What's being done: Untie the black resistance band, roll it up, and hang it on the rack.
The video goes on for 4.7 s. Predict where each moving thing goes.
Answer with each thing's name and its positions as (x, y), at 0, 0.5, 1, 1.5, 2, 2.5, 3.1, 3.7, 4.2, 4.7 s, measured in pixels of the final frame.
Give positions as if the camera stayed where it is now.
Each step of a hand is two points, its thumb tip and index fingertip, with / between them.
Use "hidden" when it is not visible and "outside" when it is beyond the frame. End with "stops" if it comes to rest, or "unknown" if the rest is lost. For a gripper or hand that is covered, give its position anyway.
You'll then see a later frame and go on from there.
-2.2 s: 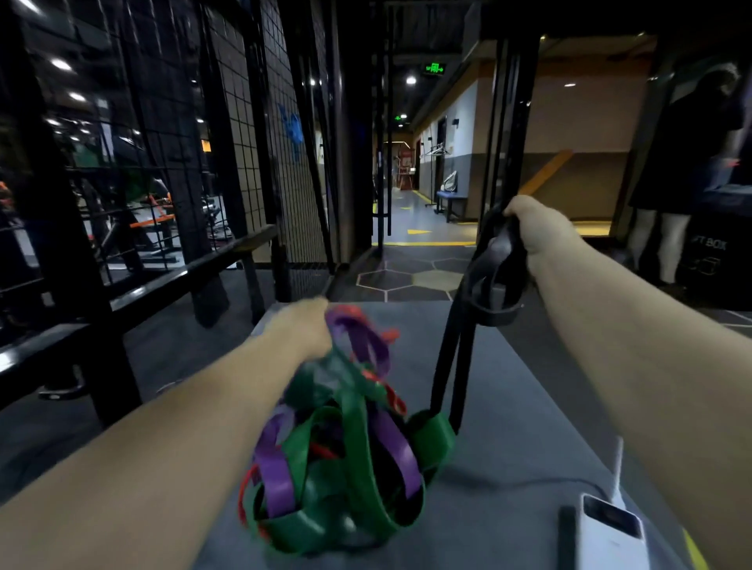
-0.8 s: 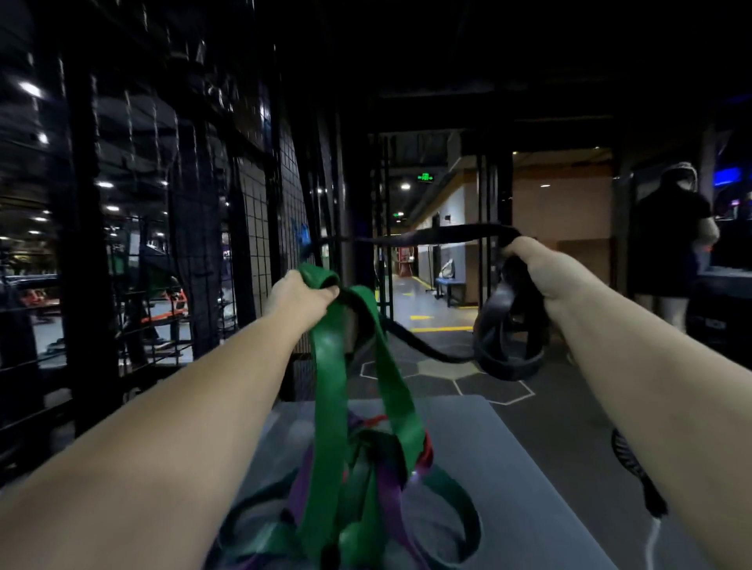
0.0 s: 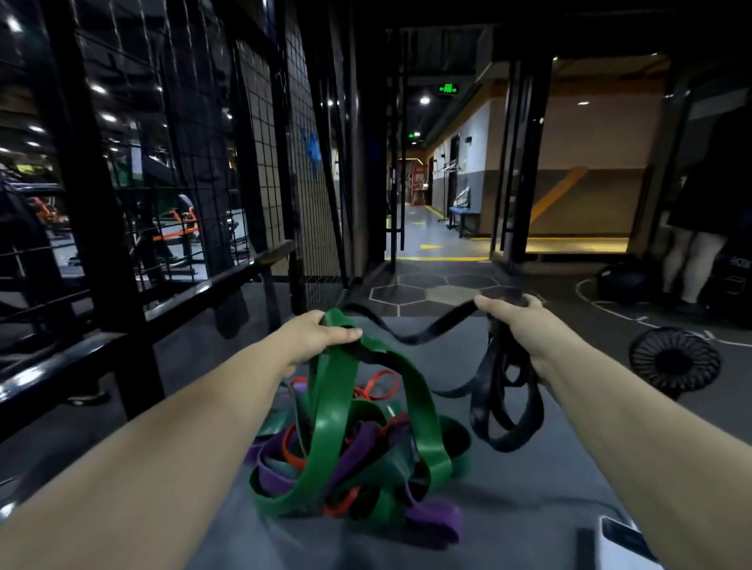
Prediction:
black resistance band: (503, 376) (482, 363) (501, 359) (543, 359) (530, 191) (476, 283) (518, 207) (510, 273) (480, 329) (478, 438)
tangle of green and purple resistance bands: (353, 441) (348, 480) (348, 486) (359, 420) (368, 264) (361, 335) (401, 301) (386, 365) (355, 414) (341, 420)
thin red resistance band: (353, 441) (376, 417) (376, 417) (377, 443) (390, 321) (390, 365) (400, 379) (351, 411) stops
left hand: (365, 336)/(351, 335) (365, 402)/(360, 399) (363, 466)/(364, 389) (365, 273)/(366, 271) outside (456, 139)/(423, 148) (384, 90)/(380, 64) (408, 188)/(388, 161) (306, 275)/(281, 280) (330, 245)/(302, 263)
right hand: (466, 292)/(490, 299) (510, 317)/(521, 305) (537, 307)/(551, 289) (514, 267)/(530, 275) (436, 133)/(487, 108) (375, 206)/(403, 236) (475, 144)/(484, 142) (413, 251)/(458, 212) (517, 355)/(519, 327) (444, 396)/(447, 373)

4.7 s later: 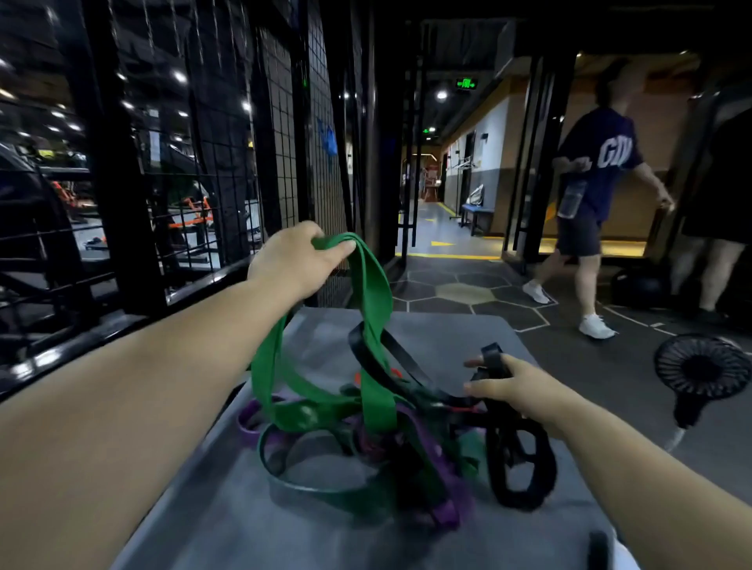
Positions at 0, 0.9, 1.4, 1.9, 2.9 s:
black resistance band: (508, 435) (473, 485) (482, 480) stops
tangle of green and purple resistance bands: (358, 411) (348, 445) (362, 445) (342, 443) (347, 450)
left hand: (353, 237)/(324, 253) (301, 452)/(292, 392) (343, 428)/(373, 396) (343, 379)/(358, 373) (355, 451)/(361, 416)
right hand: (462, 392)/(465, 370) (454, 418)/(484, 425) (421, 415)/(450, 425) (343, 436)/(377, 395) (371, 416)/(399, 410)

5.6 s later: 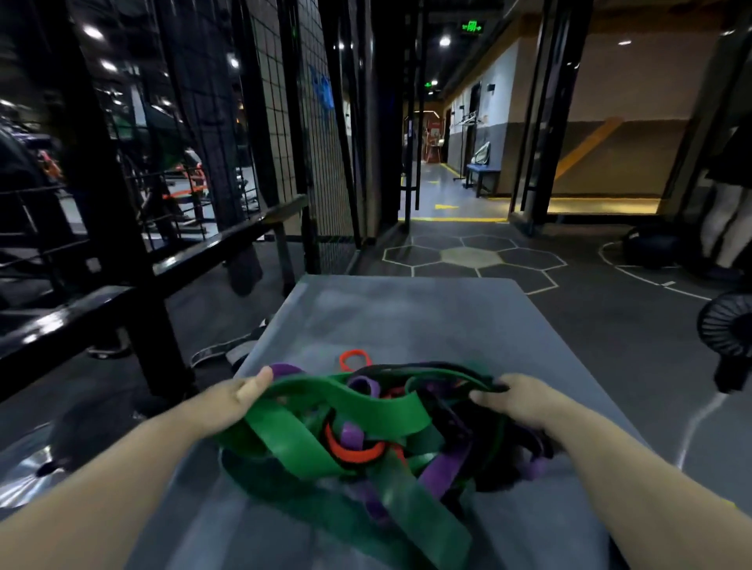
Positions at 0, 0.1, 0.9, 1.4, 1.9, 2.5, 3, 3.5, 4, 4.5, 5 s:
black resistance band: (493, 429) (493, 434) (499, 414) stops
tangle of green and purple resistance bands: (370, 435) (365, 440) (349, 479) (343, 475) (381, 308) (384, 328) (388, 354) (336, 259) (337, 300) (333, 336) (349, 382)
thin red resistance band: (355, 444) (355, 444) (372, 431) (370, 411) (383, 164) (407, 88) (415, 119) (481, 32) (445, 125) (430, 159) (439, 202)
right hand: (467, 395)/(483, 397) (458, 390)/(470, 382) (384, 428)/(352, 412) (378, 415)/(386, 413) (394, 89)/(396, 97) outside outside outside outside outside/(508, 27) outside

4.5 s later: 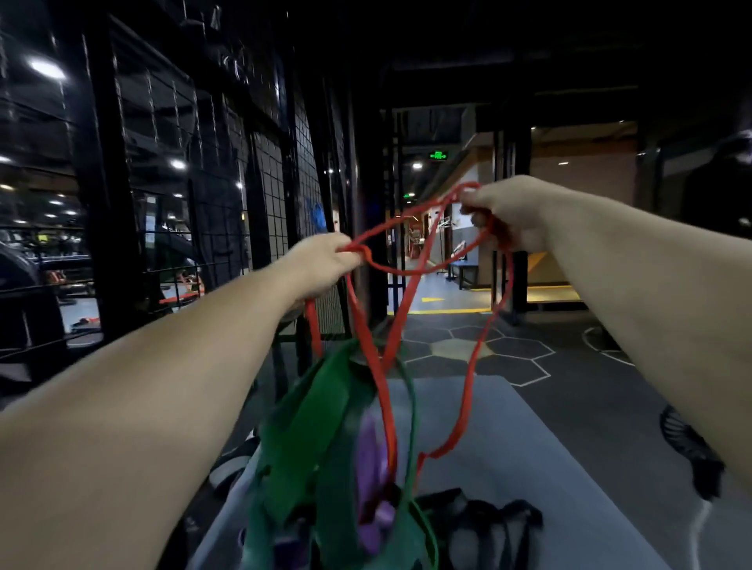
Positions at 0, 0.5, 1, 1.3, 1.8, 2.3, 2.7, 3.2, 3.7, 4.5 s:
tangle of green and purple resistance bands: (335, 464) (352, 514) (331, 502) (329, 505) (338, 528) outside outside (381, 462) (400, 365) (394, 487)
thin red resistance band: (411, 306) (421, 340) (428, 355) (427, 386) (433, 473) (465, 515) (465, 539) (486, 434) (518, 344) (506, 454)
left hand: (366, 255)/(361, 268) (421, 379)/(416, 377) (378, 335)/(352, 352) (364, 303)/(356, 335) (409, 369)/(401, 376) (385, 430)/(365, 415) (411, 560)/(384, 544) (408, 378)/(399, 358) (387, 281)/(399, 276) (401, 421)/(402, 417)
right hand: (454, 197)/(458, 215) (450, 201)/(428, 177) (466, 216)/(453, 209) (443, 224)/(453, 236) (398, 331)/(385, 364) (405, 402)/(424, 419) (418, 457)/(427, 473) (452, 345)/(453, 361) (460, 240)/(463, 241) (430, 349)/(455, 368)

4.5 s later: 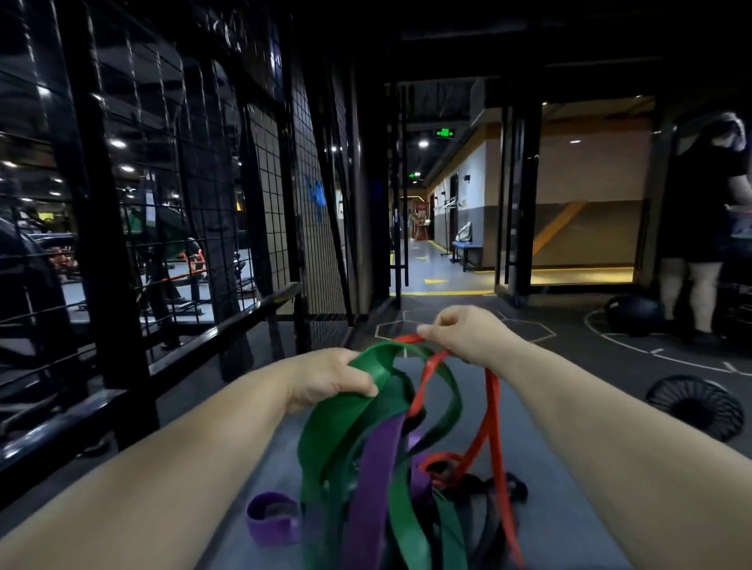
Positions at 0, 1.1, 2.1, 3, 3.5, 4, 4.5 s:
tangle of green and purple resistance bands: (370, 458) (344, 476) (312, 500) (374, 314) (383, 313) (370, 330) (342, 406)
thin red resistance band: (484, 429) (413, 505) (404, 489) (449, 327) (473, 312) (460, 324) (458, 396)
left hand: (380, 395)/(382, 391) (316, 395)/(348, 390) (285, 382)/(330, 356) (286, 199)/(330, 174) (319, 194)/(320, 154) (331, 246)/(349, 228) (337, 283)/(342, 283)
right hand: (413, 325)/(437, 344) (338, 432)/(343, 402) (320, 464)/(315, 423) (363, 213)/(377, 203) (375, 187)/(390, 179) (373, 249)/(379, 246) (367, 334)/(385, 334)

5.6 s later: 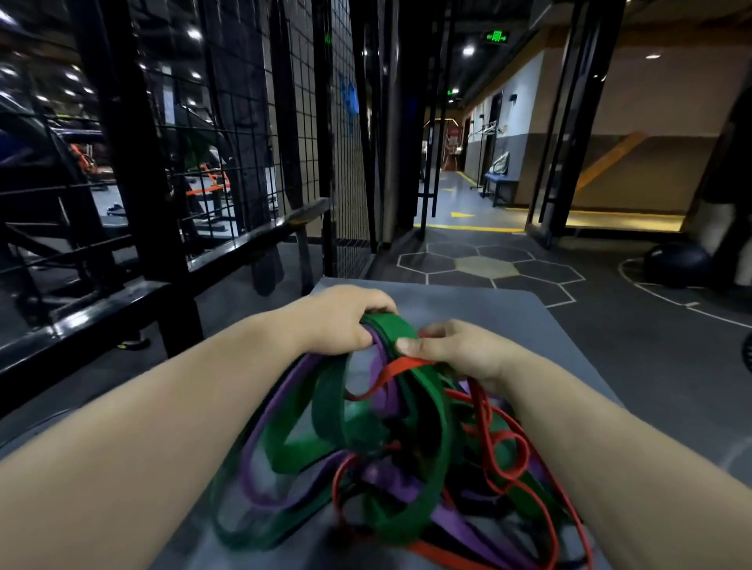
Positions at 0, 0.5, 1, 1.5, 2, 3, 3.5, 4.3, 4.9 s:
tangle of green and purple resistance bands: (358, 435) (373, 444) (385, 476) (375, 411) (410, 342) (408, 495) (414, 492) (489, 135) (437, 342)
thin red resistance band: (488, 435) (490, 455) (484, 477) (502, 445) (610, 312) (494, 480) (488, 475) (610, 196) (566, 343)
left hand: (370, 332)/(399, 316) (393, 333)/(433, 301) (400, 405)/(443, 378) (276, 277)/(306, 240) (294, 188)/(307, 161) (416, 477)/(424, 406) (433, 476)/(413, 397) outside (421, 248)/(404, 189)
right hand: (387, 350)/(403, 362) (423, 329)/(421, 354) (420, 373)/(407, 374) (478, 371)/(487, 397) (574, 139)/(586, 175) (461, 438)/(476, 436) (484, 393)/(491, 402) outside/(608, 47) (494, 246)/(501, 227)

